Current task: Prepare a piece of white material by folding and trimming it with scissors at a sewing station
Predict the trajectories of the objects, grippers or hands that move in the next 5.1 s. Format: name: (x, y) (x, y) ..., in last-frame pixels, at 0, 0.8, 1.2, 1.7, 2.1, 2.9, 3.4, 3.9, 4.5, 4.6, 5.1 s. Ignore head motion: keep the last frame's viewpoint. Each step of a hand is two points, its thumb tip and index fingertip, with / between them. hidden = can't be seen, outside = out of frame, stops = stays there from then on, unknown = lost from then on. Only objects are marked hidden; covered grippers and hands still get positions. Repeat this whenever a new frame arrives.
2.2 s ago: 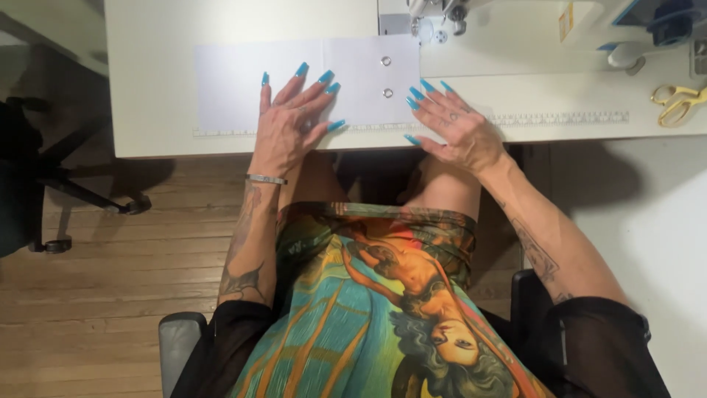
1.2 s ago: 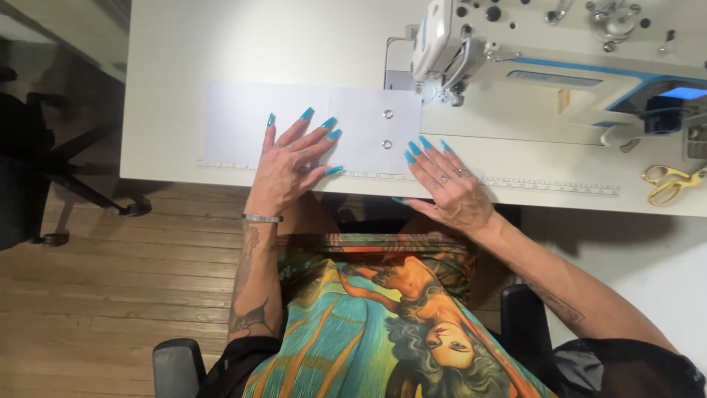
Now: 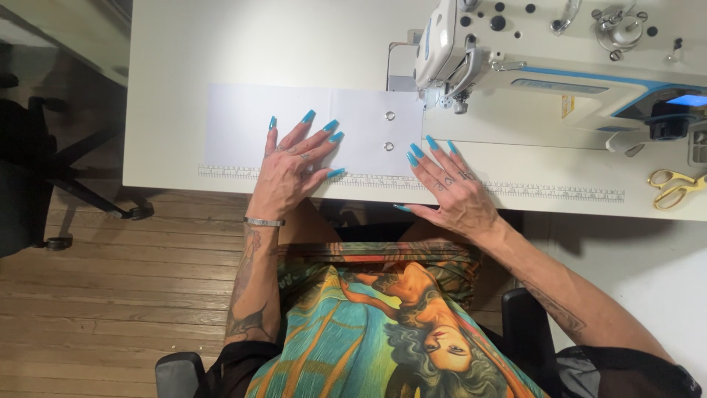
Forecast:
left hand: (343, 168)/(342, 139) (341, 168)/(341, 141) (341, 169)/(344, 142) (338, 170)/(328, 131) (337, 170)/(326, 132) (335, 175)/(323, 129) (331, 167)/(332, 131) (336, 172)/(336, 137) stops

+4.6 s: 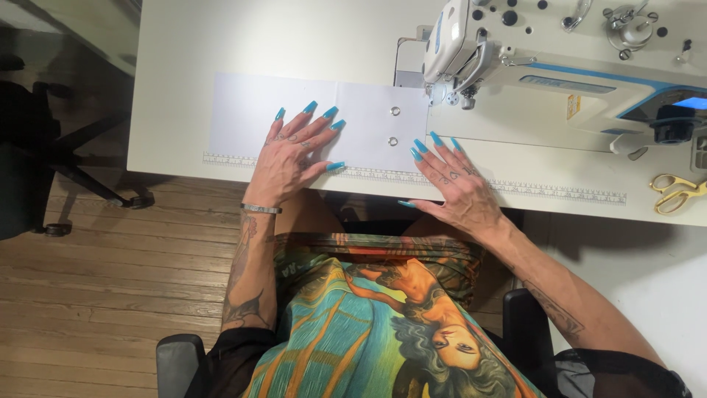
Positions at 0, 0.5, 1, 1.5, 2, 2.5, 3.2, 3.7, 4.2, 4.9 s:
left hand: (340, 162)/(341, 128) (339, 162)/(341, 129) (340, 164)/(341, 131) (340, 164)/(341, 132) (340, 168)/(341, 136) (338, 172)/(339, 138) (337, 174)/(339, 140) (334, 176)/(336, 146) stops
right hand: (409, 204)/(414, 159) (411, 204)/(414, 161) (411, 205)/(415, 162) (410, 206)/(415, 163) (415, 204)/(427, 160) (411, 216)/(413, 178) (415, 212)/(419, 181) (409, 215)/(414, 183) stops

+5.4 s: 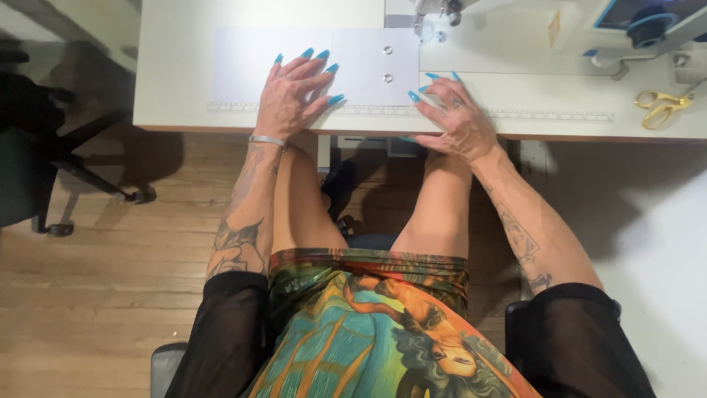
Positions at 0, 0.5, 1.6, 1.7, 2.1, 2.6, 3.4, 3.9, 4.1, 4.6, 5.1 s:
left hand: (340, 100)/(338, 71) (340, 97)/(337, 68) (404, 111)/(417, 80) (408, 109)/(419, 85) (399, 107)/(414, 77) (398, 108)/(413, 78) (392, 110)/(412, 84) (395, 110)/(414, 82) (394, 110)/(416, 81) (396, 105)/(413, 83) (390, 93)/(405, 72)
right hand: (414, 143)/(416, 102) (413, 143)/(416, 101) (411, 135)/(419, 98) (420, 136)/(426, 95) (569, 67)/(604, 43) (574, 73)/(586, 57) (571, 75)/(590, 58) (567, 74)/(601, 49) (542, 85)/(580, 55) (423, 154)/(427, 113) (423, 148)/(429, 104)

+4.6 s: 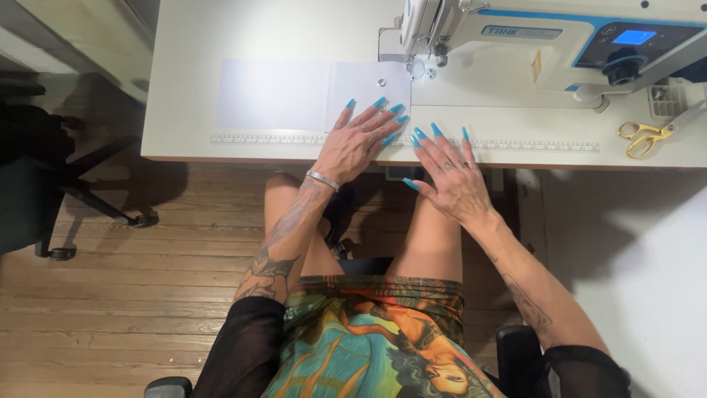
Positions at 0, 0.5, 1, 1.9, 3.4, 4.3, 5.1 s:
white fabric strip with two metal eyelets: (315, 97) (315, 94) (314, 91) (317, 84) (318, 69) (317, 57) (316, 46)
left hand: (387, 140)/(403, 120) (381, 129)/(394, 110) (374, 126)/(393, 108) (372, 116)/(393, 99) (372, 100)/(390, 86) (369, 90)/(390, 75) (375, 80)/(388, 70)
right hand: (412, 186)/(416, 148) (413, 180)/(418, 140) (416, 174)/(427, 134) stops

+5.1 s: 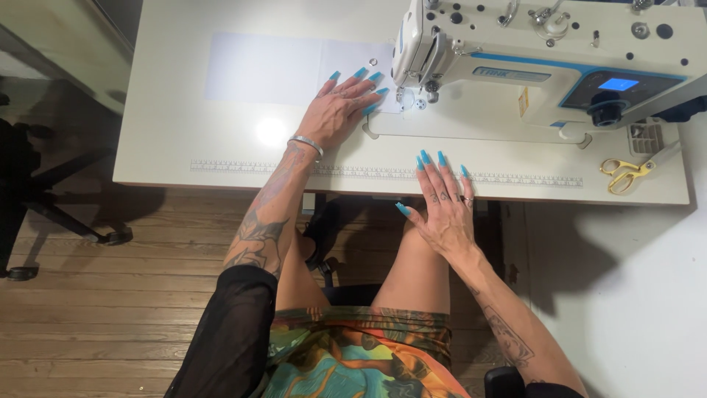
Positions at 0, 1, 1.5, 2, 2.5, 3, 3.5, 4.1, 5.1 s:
white fabric strip with two metal eyelets: (306, 72) (308, 66) (300, 62) (296, 60) (300, 56) (301, 59) (303, 61) (300, 61) (309, 51)
left hand: (365, 108)/(379, 98) (370, 100)/(386, 84) (369, 96)/(383, 86) (364, 93)/(380, 80) (365, 95)/(382, 81) (365, 98)/(382, 88) (367, 97)/(382, 87) (371, 97)/(384, 80) (367, 73)/(368, 49)
right hand: (403, 207)/(419, 166) (436, 202)/(449, 160) (528, 151)/(550, 131) (529, 154)/(548, 139) (538, 152)/(541, 141) (537, 158)/(545, 140) (532, 157)/(534, 143) (520, 159)/(525, 141) (522, 157)/(543, 135)

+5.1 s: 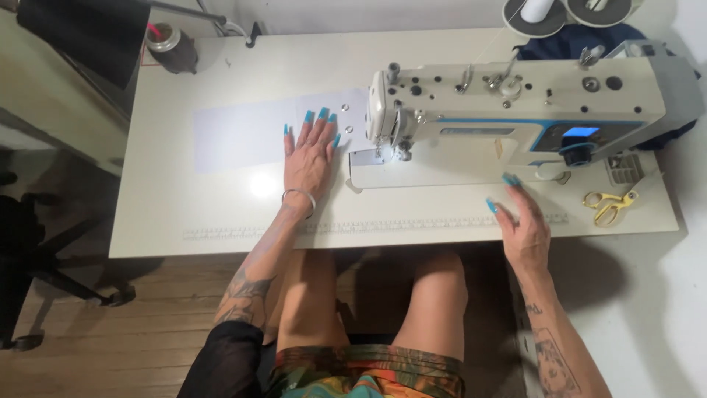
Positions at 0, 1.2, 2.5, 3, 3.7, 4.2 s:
white fabric strip with two metal eyelets: (283, 130) (278, 199) (334, 227) (339, 230) stops
left hand: (339, 145)/(338, 122) (324, 177)/(322, 147) (346, 181)/(343, 153) (352, 189)/(350, 160) unknown
right hand: (495, 209)/(511, 188) (454, 262)/(454, 236) (365, 233)/(367, 194) (371, 235)/(370, 197) (371, 230)/(367, 191) (371, 230)/(367, 191)

